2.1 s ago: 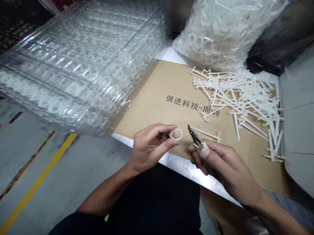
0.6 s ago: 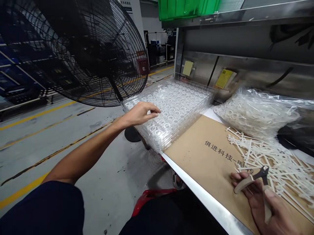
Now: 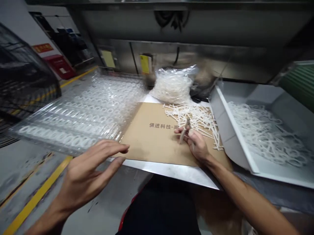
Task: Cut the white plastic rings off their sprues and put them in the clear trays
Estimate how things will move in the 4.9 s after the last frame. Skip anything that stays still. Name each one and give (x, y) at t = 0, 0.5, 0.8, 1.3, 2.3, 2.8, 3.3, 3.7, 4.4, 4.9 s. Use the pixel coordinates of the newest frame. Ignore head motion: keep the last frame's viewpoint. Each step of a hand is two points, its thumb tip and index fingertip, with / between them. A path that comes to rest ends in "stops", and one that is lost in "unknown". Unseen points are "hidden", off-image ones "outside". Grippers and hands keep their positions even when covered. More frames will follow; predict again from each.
side cutters with beige handles: (186, 130) hidden hidden hidden (175, 134) (183, 130) (180, 135) (171, 147) (173, 150) (173, 150)
white plastic ring: hidden hidden hidden hidden (273, 87) (157, 138) (155, 144) (155, 141) (159, 142) (160, 142)
white plastic ring: hidden hidden hidden hidden hidden hidden (166, 137) (168, 130) (173, 132) (174, 133)
white plastic sprue: hidden hidden hidden hidden (273, 92) (162, 136) (161, 140) (163, 134) (168, 137) (169, 137)
left hand: (119, 159)/(128, 149) (225, 131)/(232, 125) (255, 125)/(252, 123) (247, 123)/(251, 122) (288, 80)/(274, 89) (159, 139)/(158, 138) (155, 145)/(155, 141) (157, 143)/(156, 137) (162, 147)/(160, 139) (162, 146)/(160, 138)
right hand: (187, 132)/(177, 130) (173, 141)/(175, 132) (172, 142)/(176, 135) (168, 144)/(171, 139) (175, 141)/(178, 132) (184, 134)/(185, 129) (180, 141)/(179, 130) (172, 150)/(169, 153) (173, 153)/(174, 161) (173, 153)/(175, 162)

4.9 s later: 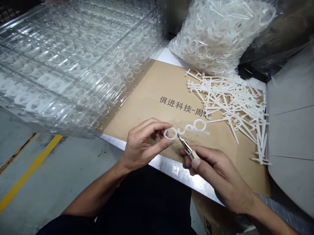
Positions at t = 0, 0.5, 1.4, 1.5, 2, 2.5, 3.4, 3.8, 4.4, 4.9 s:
white plastic ring: (200, 125) (200, 125) (202, 128) (202, 128) (202, 128) (203, 128) (204, 129) stops
white plastic sprue: (188, 129) (189, 130) (191, 132) (191, 132) (192, 132) (193, 132) (194, 133) (194, 134) (212, 122) (212, 122)
left hand: (173, 140)/(173, 128) (174, 140)/(174, 128) (175, 143)/(176, 130) (174, 142)/(176, 130) (175, 142)/(176, 129) (175, 143)/(176, 130) (175, 143)/(177, 130) (176, 142)/(177, 130) (176, 143)/(174, 129) (178, 147)/(174, 131)
right hand: (190, 157)/(187, 169) (190, 155)/(188, 168) (190, 153)/(186, 167) (190, 154)/(186, 165) (189, 153)/(185, 165) (190, 153)/(187, 167) (190, 154)/(187, 166) (190, 153)/(187, 168) (192, 148)/(187, 161) (193, 149)/(195, 166)

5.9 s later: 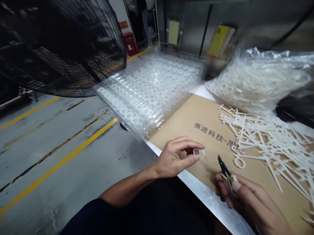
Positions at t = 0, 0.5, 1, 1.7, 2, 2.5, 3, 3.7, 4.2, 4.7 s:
side cutters with beige handles: (227, 175) (225, 175) (224, 174) outside (292, 165) (248, 169) (228, 172) stops
white plastic ring: (239, 163) (239, 163) (239, 163) (223, 150) (217, 146) (208, 143) (213, 148) (214, 151) (215, 153) (215, 153)
white plastic sprue: (247, 157) (247, 157) (247, 157) (232, 150) (227, 148) (219, 143) (228, 148) (234, 154) (237, 159) (239, 160)
left hand: (199, 157)/(205, 149) (123, 90)/(126, 81) (123, 87)/(129, 82) (246, 165)/(232, 149) (216, 153)/(215, 146) (207, 147)/(207, 143) (213, 152)/(212, 147) (214, 156)/(213, 149) (214, 157)/(214, 152) (215, 157)/(216, 153)

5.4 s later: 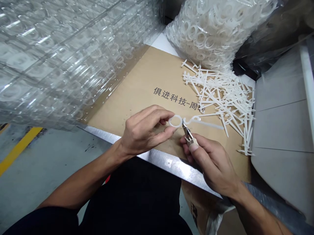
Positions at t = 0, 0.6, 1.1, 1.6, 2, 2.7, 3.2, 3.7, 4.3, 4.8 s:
side cutters with beige handles: (188, 135) (191, 131) (191, 131) (201, 122) (206, 124) (207, 124) (220, 121) (220, 120) (219, 120) (218, 115)
white plastic ring: (175, 121) (175, 120) (176, 121) (187, 139) (187, 140) (186, 138) (186, 137) (186, 138) (185, 136) (124, 141)
white plastic sprue: (200, 122) (181, 108) stops
left hand: (175, 126)/(174, 120) (175, 124)/(174, 119) (178, 128)/(174, 119) (184, 141)/(185, 136) (185, 142)/(189, 138) (185, 142)/(187, 136) (186, 142)/(184, 134) (187, 146)/(183, 135) (186, 142)/(184, 132) (131, 164)/(131, 130)
right hand: (190, 141)/(184, 149) (193, 136)/(188, 151) (193, 136)/(193, 154) (192, 134)/(188, 132) (189, 134)/(190, 131) (194, 137)/(193, 131) (202, 131)/(202, 123) (202, 131)/(201, 123) (203, 132)/(201, 123) (206, 132)/(204, 120)

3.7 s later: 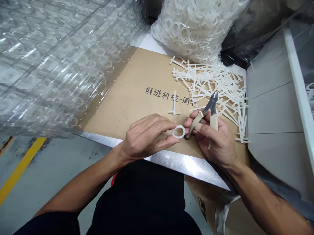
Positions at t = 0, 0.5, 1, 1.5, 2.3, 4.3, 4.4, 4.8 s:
side cutters with beige handles: (209, 111) (209, 111) (211, 107) (210, 106) (231, 107) (175, 122) (174, 121) (176, 123)
white plastic ring: (179, 132) (177, 130) (113, 139) hidden hidden hidden hidden hidden
left hand: (180, 139)/(175, 130) (179, 136)/(176, 127) (119, 159)/(120, 129) outside (50, 117)/(67, 100) outside/(309, 121) outside outside
right hand: (194, 124)/(193, 116) (194, 124)/(193, 116) (202, 125)/(198, 113) (204, 117)/(197, 112) (209, 112)/(211, 104) (182, 129)/(179, 120) (183, 130)/(179, 120) (183, 131)/(181, 123)

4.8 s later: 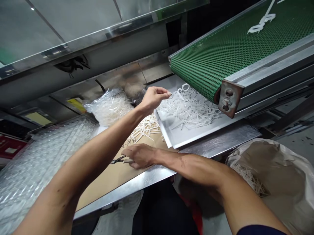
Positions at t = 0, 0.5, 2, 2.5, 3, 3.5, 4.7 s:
side cutters with beige handles: (122, 160) (118, 172) (123, 167) stops
white plastic sprue with two rings: (179, 92) (113, 130) (113, 158) (113, 159) (114, 158) stops
left hand: (174, 94)/(171, 97) (116, 134)/(115, 135) (112, 171)/(106, 165) stops
right hand: (131, 161)/(125, 158) (129, 172)/(124, 169) (121, 173)/(125, 178) (120, 173)/(127, 178) (120, 172)/(126, 178) (121, 172)/(126, 178) (120, 170)/(127, 177)

